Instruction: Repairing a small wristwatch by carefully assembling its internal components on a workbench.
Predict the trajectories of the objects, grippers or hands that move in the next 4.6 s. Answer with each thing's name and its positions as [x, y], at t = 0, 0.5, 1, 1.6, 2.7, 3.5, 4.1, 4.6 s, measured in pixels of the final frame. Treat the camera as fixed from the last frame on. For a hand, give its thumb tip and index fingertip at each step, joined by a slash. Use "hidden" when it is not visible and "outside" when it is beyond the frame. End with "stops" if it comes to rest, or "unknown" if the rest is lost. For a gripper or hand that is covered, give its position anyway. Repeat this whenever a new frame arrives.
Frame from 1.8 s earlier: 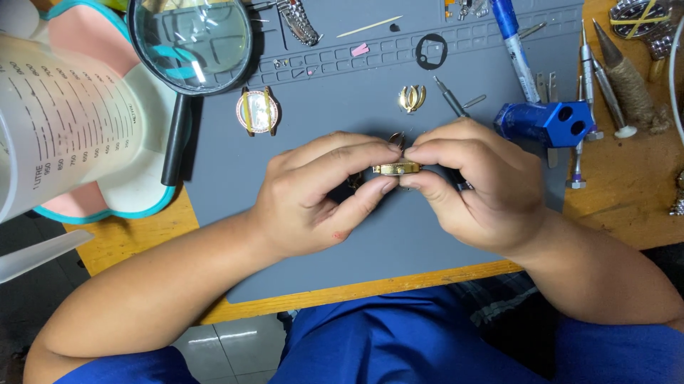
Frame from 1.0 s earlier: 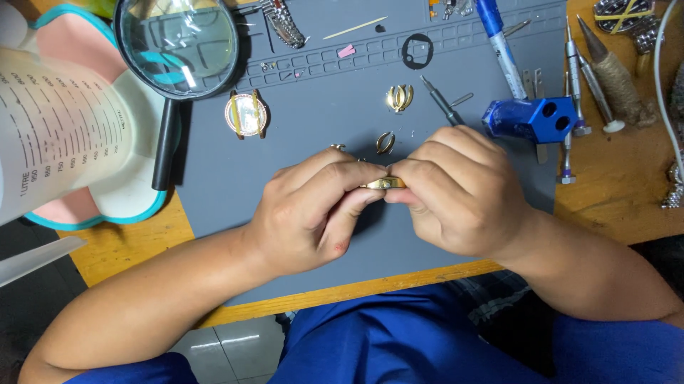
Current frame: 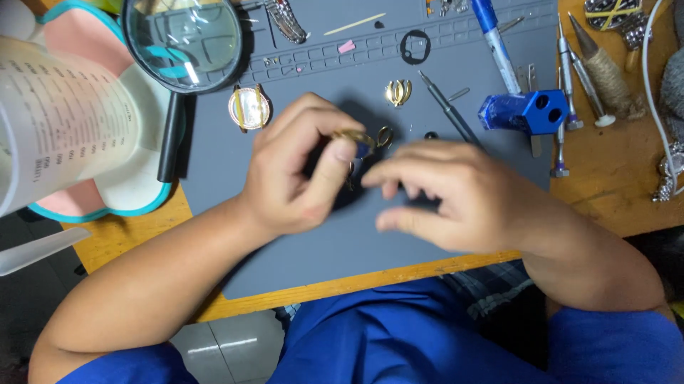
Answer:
small gold watch case with dark dial: [351, 138] [329, 105] [336, 105] [381, 157] [385, 178] [386, 189] [382, 192] hidden
left hand: [347, 142]/[357, 129] [311, 99]/[334, 97] [325, 105]/[342, 110] [375, 174]/[387, 145] [371, 181]/[381, 166] [369, 196]/[379, 178] [362, 204]/[373, 192] [332, 124]/[344, 101]
right hand: [377, 223]/[367, 184] [427, 302]/[383, 290] [497, 295]/[497, 258] [385, 167]/[396, 149] [392, 184]/[396, 158] [390, 191]/[390, 175] [390, 202]/[388, 187] [430, 129]/[433, 92]

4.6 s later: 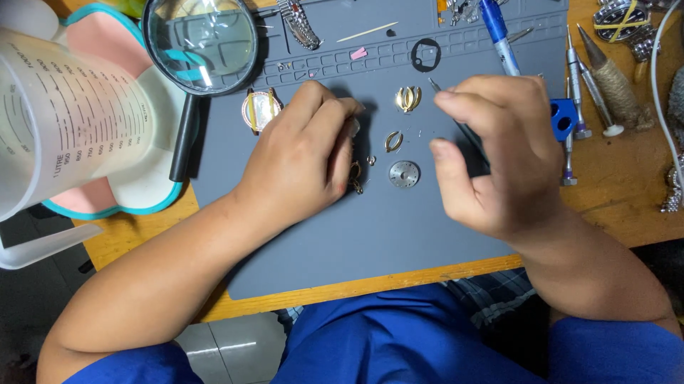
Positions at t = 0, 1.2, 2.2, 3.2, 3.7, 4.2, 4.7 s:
gold oval bracelet link: [403, 98] [407, 114] [361, 109] [421, 153] [417, 151] [397, 145] [391, 146]
gold oval bracelet link: [356, 172] [356, 172] [356, 172] [356, 178] [386, 162] [385, 155] [379, 151]
left hand: [345, 127]/[358, 106] [366, 131]/[368, 96] [346, 115]/[346, 118] [355, 182]/[337, 175] [382, 167]/[383, 163] [378, 164]/[392, 151] [377, 159]/[389, 156]
right hand: [442, 134]/[446, 98] [413, 119]/[411, 85] [427, 117]/[424, 83] [416, 147]/[434, 152] [417, 145]/[427, 150] [397, 140]/[404, 138] [396, 147]/[401, 146]

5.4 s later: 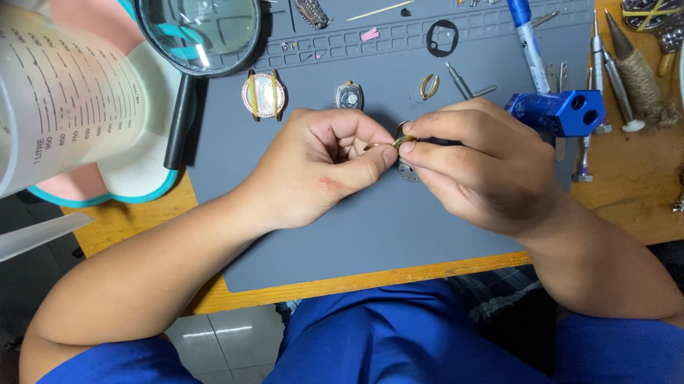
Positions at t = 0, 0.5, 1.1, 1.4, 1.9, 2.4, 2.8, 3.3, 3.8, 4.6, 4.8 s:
gold oval bracelet link: [405, 142] [366, 88] [401, 137] [412, 167] [416, 173] [418, 154] [417, 152] [416, 155] [419, 167] stops
gold oval bracelet link: [376, 147] [334, 102] [370, 147] [383, 176] [386, 172] [401, 158] [399, 157] [401, 164] [410, 180] stops
left hand: [394, 154]/[392, 160] [352, 102]/[349, 103] [382, 149]/[383, 140] [391, 175]/[394, 166] [402, 180]/[402, 178] [393, 152]/[415, 171] [396, 149]/[418, 169] [398, 159]/[407, 175] [409, 182]/[424, 176] [408, 184]/[412, 183] [408, 183]/[411, 187]
right hand: [401, 145]/[407, 148] [458, 128]/[433, 78] [439, 126]/[426, 85] [442, 122]/[427, 102] [436, 189]/[458, 200] [431, 142]/[455, 128] [426, 139]/[445, 122] [422, 142]/[452, 140] [426, 145]/[445, 166] [422, 153]/[456, 172] [417, 157]/[455, 180]

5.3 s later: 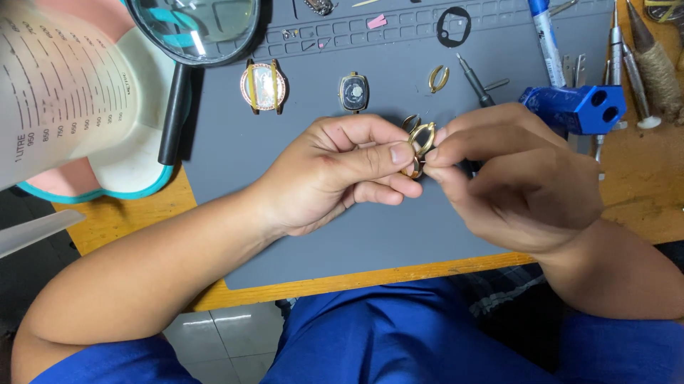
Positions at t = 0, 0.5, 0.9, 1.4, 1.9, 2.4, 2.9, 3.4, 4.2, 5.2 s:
gold oval bracelet link: [422, 139] [422, 139] [421, 139] [422, 139] [422, 137] [421, 137] [414, 128] [417, 133] [422, 142] [414, 126]
right hand: [436, 163]/[474, 206] [433, 167]/[479, 200] [431, 161]/[477, 197] [427, 160]/[474, 200] [435, 160]/[485, 209] [431, 164]/[481, 193] [429, 154]/[471, 152] [431, 164]/[446, 165] [431, 176]/[426, 165] [463, 137]/[468, 140]

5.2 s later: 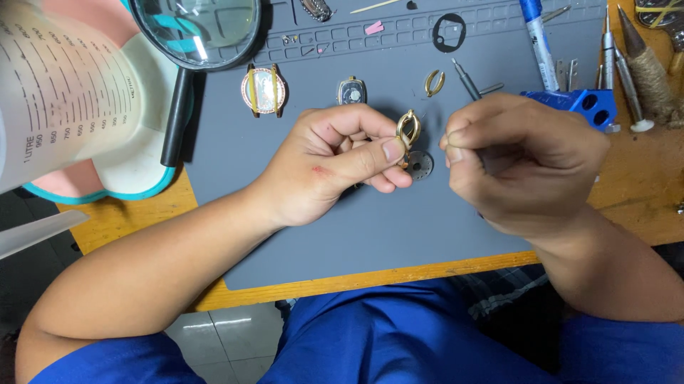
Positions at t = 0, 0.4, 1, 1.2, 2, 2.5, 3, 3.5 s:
gold oval bracelet link: [408, 128] [408, 130] [407, 130] [409, 132] [410, 133] [408, 134] [404, 132] [405, 151]
gold oval bracelet link: [403, 159] [403, 159] [403, 160] [405, 162] [408, 163] [407, 162] [400, 162] [396, 178]
tiny metal link pin: [446, 135] [432, 148] [419, 149] [419, 150] [422, 150] [418, 148] hidden hidden
left hand: [398, 150]/[402, 150] [399, 153]/[403, 152] [399, 153]/[403, 152] [399, 153]/[404, 156] [404, 154]/[407, 156] [401, 153]/[406, 156] [399, 153]/[400, 154] [395, 170]/[399, 173]
right hand: [456, 139]/[461, 141] [444, 142]/[440, 145] [431, 144]/[448, 128] [430, 143]/[434, 144] [426, 137]/[451, 152] [425, 140]/[447, 145] [440, 130]/[445, 127] [417, 153]/[417, 159]

